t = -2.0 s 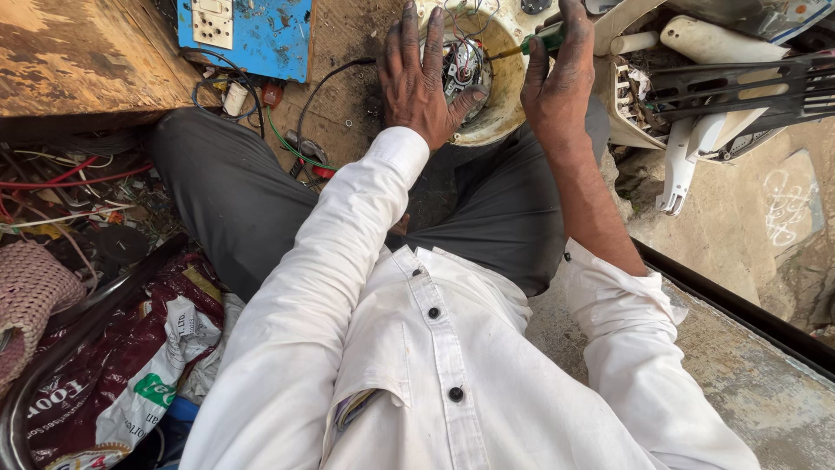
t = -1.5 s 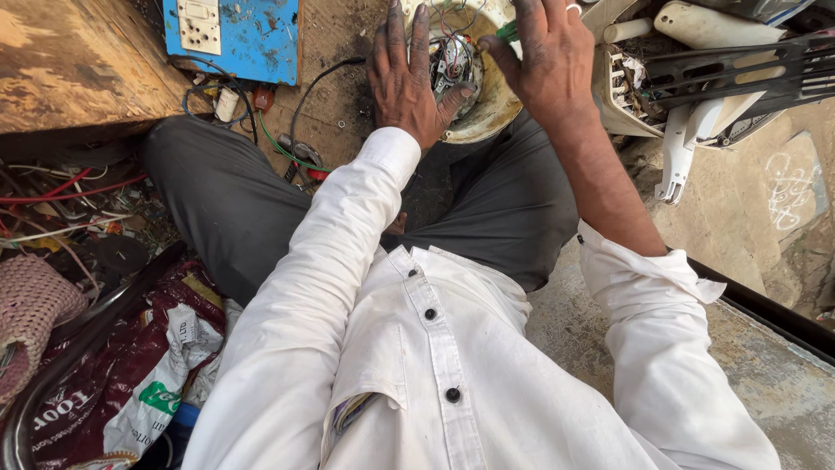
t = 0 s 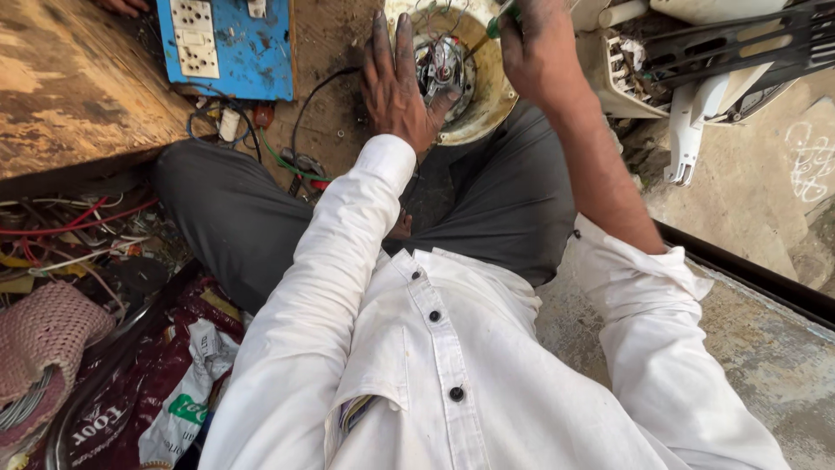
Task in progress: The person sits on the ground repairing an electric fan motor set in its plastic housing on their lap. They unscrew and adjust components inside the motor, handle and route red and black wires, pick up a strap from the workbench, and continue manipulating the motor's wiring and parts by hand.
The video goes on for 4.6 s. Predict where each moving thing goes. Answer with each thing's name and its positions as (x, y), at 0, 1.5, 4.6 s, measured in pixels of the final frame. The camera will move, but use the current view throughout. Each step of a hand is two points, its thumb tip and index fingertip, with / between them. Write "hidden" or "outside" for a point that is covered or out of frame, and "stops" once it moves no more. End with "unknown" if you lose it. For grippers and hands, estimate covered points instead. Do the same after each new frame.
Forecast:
right hand: (494, 21)/outside (501, 31)/(514, 5) (496, 28)/(510, 10)

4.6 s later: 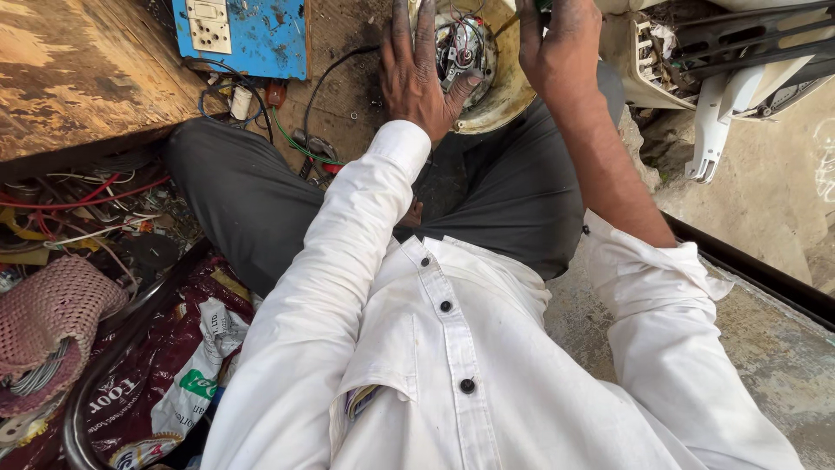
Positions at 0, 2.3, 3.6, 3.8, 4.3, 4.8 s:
cream plastic housing with wired motor: (485, 37) (486, 32) outside outside outside outside
green-handled screwdriver: (517, 16) (512, 19) (547, 18) (530, 28) (539, 27) (553, 25)
left hand: (482, 77)/(425, 3) (490, 83)/(434, 5) (502, 90)/(446, 4) stops
right hand: (523, 11)/outside (516, 26)/(530, 7) (563, 18)/(584, 4) (556, 42)/(573, 35) (569, 26)/(584, 28) (555, 26)/(605, 14)

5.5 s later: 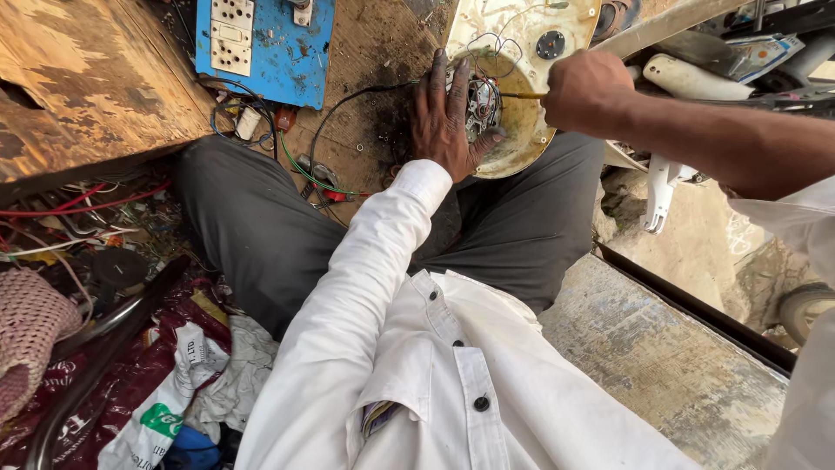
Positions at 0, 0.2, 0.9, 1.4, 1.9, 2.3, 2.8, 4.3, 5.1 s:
cream plastic housing with wired motor: (517, 63) (516, 57) (514, 56) (516, 58) (516, 57) (508, 56) (499, 56) (500, 53) (493, 55)
green-handled screwdriver: (539, 97) (552, 99) (536, 74) (548, 84) (545, 89) (583, 103) (496, 145) (452, 143) hidden
left hand: (503, 135)/(460, 62) (507, 136)/(462, 60) (514, 141)/(469, 62) (513, 137)/(468, 62) (513, 143)/(469, 63) (444, 103)/(426, 64) (420, 121)/(415, 90) (422, 120)/(406, 97) (415, 120)/(405, 91)
right hand: (552, 104)/(570, 115) (558, 117)/(588, 116) (554, 61)/(561, 55) (553, 101)/(590, 79) (560, 85)/(589, 81) (595, 110)/(612, 107) (493, 160)/(503, 132) (455, 147)/(449, 103) (448, 143)/(453, 97)

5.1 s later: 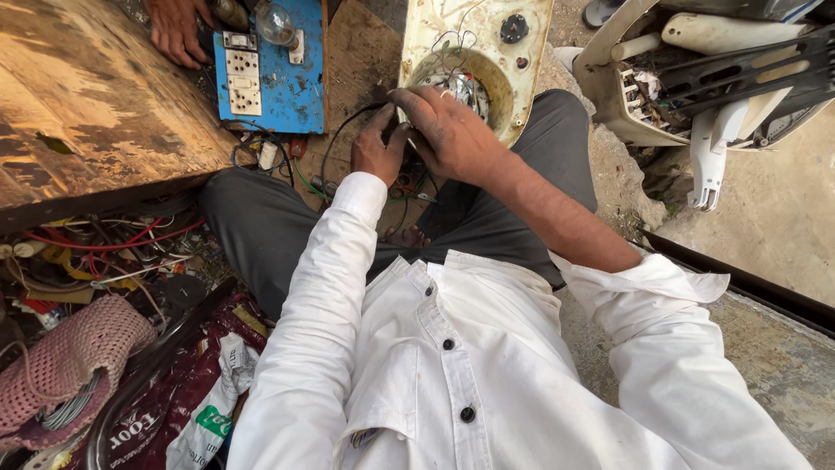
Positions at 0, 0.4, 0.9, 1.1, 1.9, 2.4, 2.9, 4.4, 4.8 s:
left hand: (405, 127)/(394, 102) (404, 130)/(394, 107) (431, 124)/(406, 106) (427, 128)/(428, 114) (415, 136)/(408, 120) (423, 131)/(412, 121) (423, 134)/(418, 123) (413, 128)/(409, 134) (443, 146)/(437, 135)
right hand: (412, 137)/(395, 92) (408, 148)/(386, 97) (416, 135)/(422, 67) (431, 161)/(441, 118) (440, 175)/(442, 166) (442, 178)/(447, 167) (442, 175)/(452, 167) (444, 176)/(450, 167) (441, 177)/(441, 164)

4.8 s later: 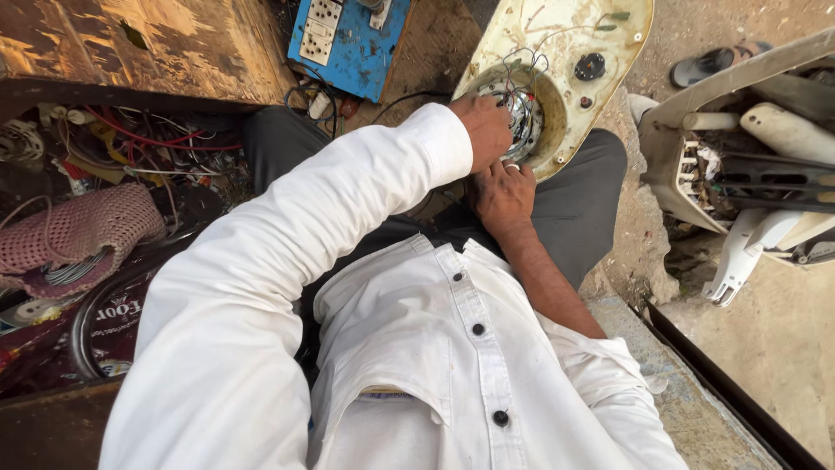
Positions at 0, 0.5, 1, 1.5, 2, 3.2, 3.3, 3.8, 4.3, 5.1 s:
green-handled screwdriver: hidden hidden hidden hidden hidden hidden hidden hidden (410, 164) (404, 90)
left hand: (484, 154)/(482, 143) (462, 147)/(461, 145) (474, 161)/(473, 125) (455, 139)/(453, 140) (452, 150)/(447, 153) (446, 156)/(440, 153) (452, 155)/(446, 153) (429, 146)/(427, 146) (390, 169)/(389, 156) (468, 127)/(454, 92)
right hand: (473, 183)/(477, 171) (473, 182)/(482, 175) (474, 184)/(481, 173) (474, 187)/(482, 179) (472, 189)/(479, 179) (471, 186)/(476, 177) (469, 187)/(476, 175) (462, 186)/(464, 180) (479, 175)/(476, 160) (553, 145)/(554, 149)

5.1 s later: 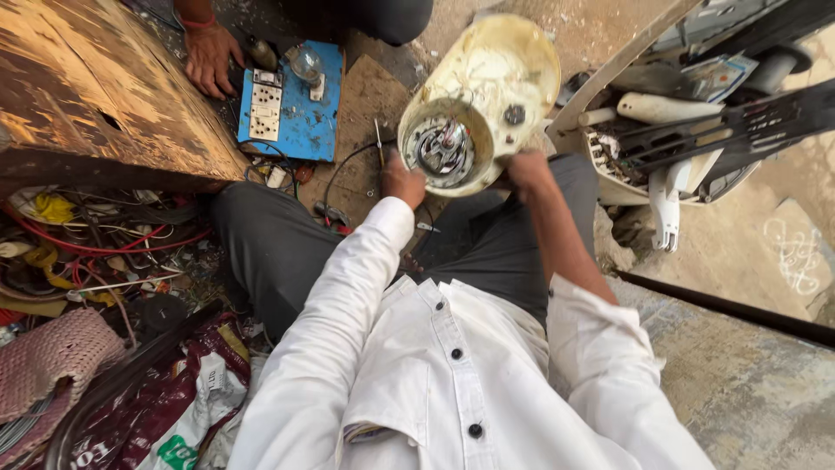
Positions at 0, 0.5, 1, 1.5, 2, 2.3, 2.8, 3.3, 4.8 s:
cream plastic housing with wired motor: (480, 104) (450, 164) stops
left hand: (419, 159)/(397, 135) (362, 153)/(345, 129) (416, 185)/(417, 162) (411, 168)/(413, 160) (430, 169)/(435, 155) (468, 173)/(474, 166) (390, 139)/(396, 131) (405, 178)/(387, 153) (481, 173)/(485, 162)
right hand: (495, 154)/(495, 159) (437, 206)/(433, 204) (489, 195)/(487, 188) (437, 145)/(442, 131) (504, 177)/(504, 171) (502, 171)/(499, 164) (502, 185)/(506, 167) (479, 143)/(481, 147) (494, 173)/(496, 165)

